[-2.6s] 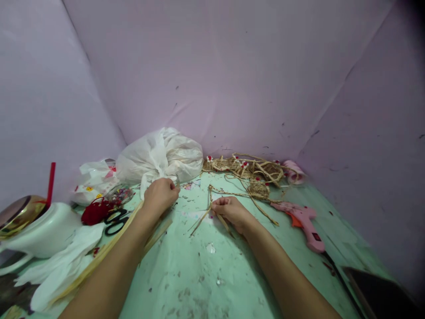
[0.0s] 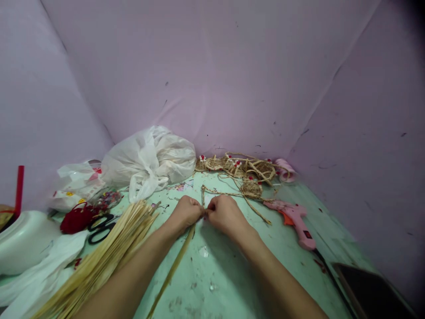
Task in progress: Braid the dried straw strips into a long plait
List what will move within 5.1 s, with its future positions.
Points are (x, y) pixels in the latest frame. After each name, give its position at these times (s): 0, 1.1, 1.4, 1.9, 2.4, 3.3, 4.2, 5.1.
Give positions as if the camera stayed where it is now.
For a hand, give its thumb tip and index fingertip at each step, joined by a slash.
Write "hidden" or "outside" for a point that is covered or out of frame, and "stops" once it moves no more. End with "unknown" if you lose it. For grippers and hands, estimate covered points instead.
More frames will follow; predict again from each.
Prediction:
left hand: (204, 214)/(199, 216) (202, 212)/(202, 215) (199, 217)/(200, 219) (199, 215)/(201, 202) (203, 216)/(203, 205) (204, 213)/(198, 216) stops
right hand: (210, 213)/(208, 216) (201, 210)/(203, 214) (202, 212)/(204, 215) (203, 211)/(203, 212) (204, 212)/(203, 212) (204, 216)/(204, 217) (210, 216)/(210, 216) (209, 203)/(206, 206)

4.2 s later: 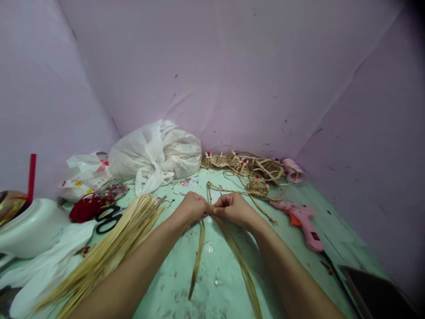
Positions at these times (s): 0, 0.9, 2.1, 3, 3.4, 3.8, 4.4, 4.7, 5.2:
straw plait with loose ends: (211, 211) (206, 209) (212, 212) (209, 210) (210, 216) (204, 217) (206, 213) (205, 214) (205, 217)
right hand: (215, 212)/(216, 213) (215, 199)/(212, 202) (208, 210)/(209, 212) (211, 210)/(211, 212) (214, 215)/(216, 221) (205, 223)/(204, 228) (206, 211)/(207, 217) stops

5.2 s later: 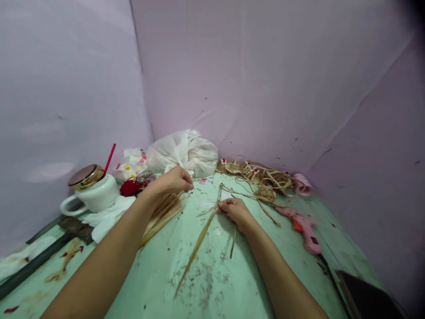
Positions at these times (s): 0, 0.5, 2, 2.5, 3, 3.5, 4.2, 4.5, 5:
dried straw strip: hidden (158, 225) (182, 232) (185, 233) (196, 246) (195, 241) hidden hidden hidden
left hand: (191, 190)/(191, 191) (182, 210)/(180, 206) (214, 207)/(212, 208) (216, 206)/(213, 207) (219, 206)/(218, 209) stops
right hand: (218, 204)/(219, 210) (218, 204)/(219, 210) (219, 204)/(219, 208) (219, 204)/(219, 208) (220, 205)/(220, 207) (221, 203)/(222, 205) (221, 209)/(222, 208) (222, 208)/(222, 208) (226, 211)/(225, 214)

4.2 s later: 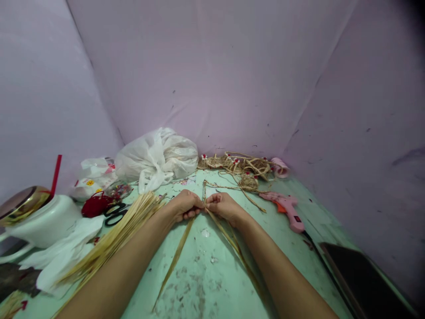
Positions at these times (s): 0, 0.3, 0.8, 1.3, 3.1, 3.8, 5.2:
right hand: (207, 209)/(207, 208) (208, 207)/(207, 207) (211, 210)/(211, 213) (208, 201)/(209, 206) (203, 212)/(203, 211) (206, 218)/(205, 223) (206, 215)/(205, 215)

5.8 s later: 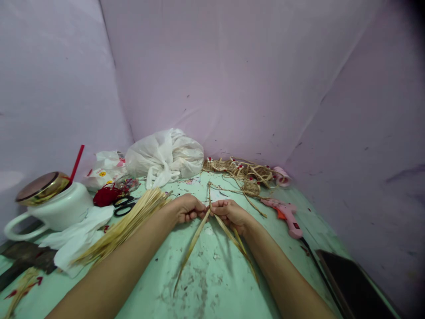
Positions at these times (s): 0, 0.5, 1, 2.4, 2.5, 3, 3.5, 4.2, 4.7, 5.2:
left hand: (209, 209)/(209, 215) (207, 210)/(205, 212) (212, 212)/(213, 210) (212, 205)/(212, 210) (213, 206)/(212, 211) (210, 212)/(207, 214) (211, 213)/(207, 211) (207, 211)/(203, 212) (203, 215)/(202, 219) (214, 218)/(213, 222)
right hand: (209, 210)/(212, 214) (210, 210)/(212, 209) (212, 204)/(219, 209) (212, 207)/(214, 210) (212, 206)/(213, 210) (213, 215)/(212, 214) (217, 217)/(217, 220) (212, 211)/(211, 213) (211, 213)/(214, 215) (213, 215)/(215, 216)

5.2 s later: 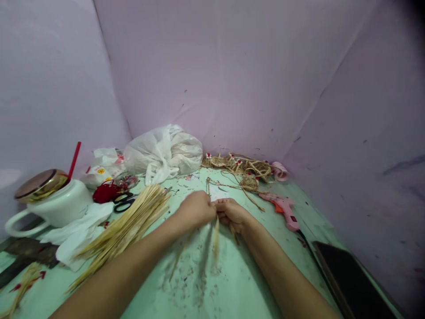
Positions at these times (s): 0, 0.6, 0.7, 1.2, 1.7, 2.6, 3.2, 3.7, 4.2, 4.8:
straw plait with loose ends: (214, 208) (208, 207) (209, 209) (202, 211) (206, 208) (211, 212) (206, 212) stops
left hand: (212, 213)/(211, 216) (206, 212)/(204, 212) (207, 210)/(205, 211) (205, 209)/(201, 210) (206, 211)/(201, 211) unknown
right hand: (211, 210)/(213, 211) (211, 211)/(209, 213) (214, 211)/(212, 212) (206, 209)/(208, 213) (208, 207)/(210, 209) (211, 215)/(210, 212) (209, 215)/(208, 216) (209, 221)/(208, 222) (217, 202)/(214, 202) (210, 215)/(210, 216)

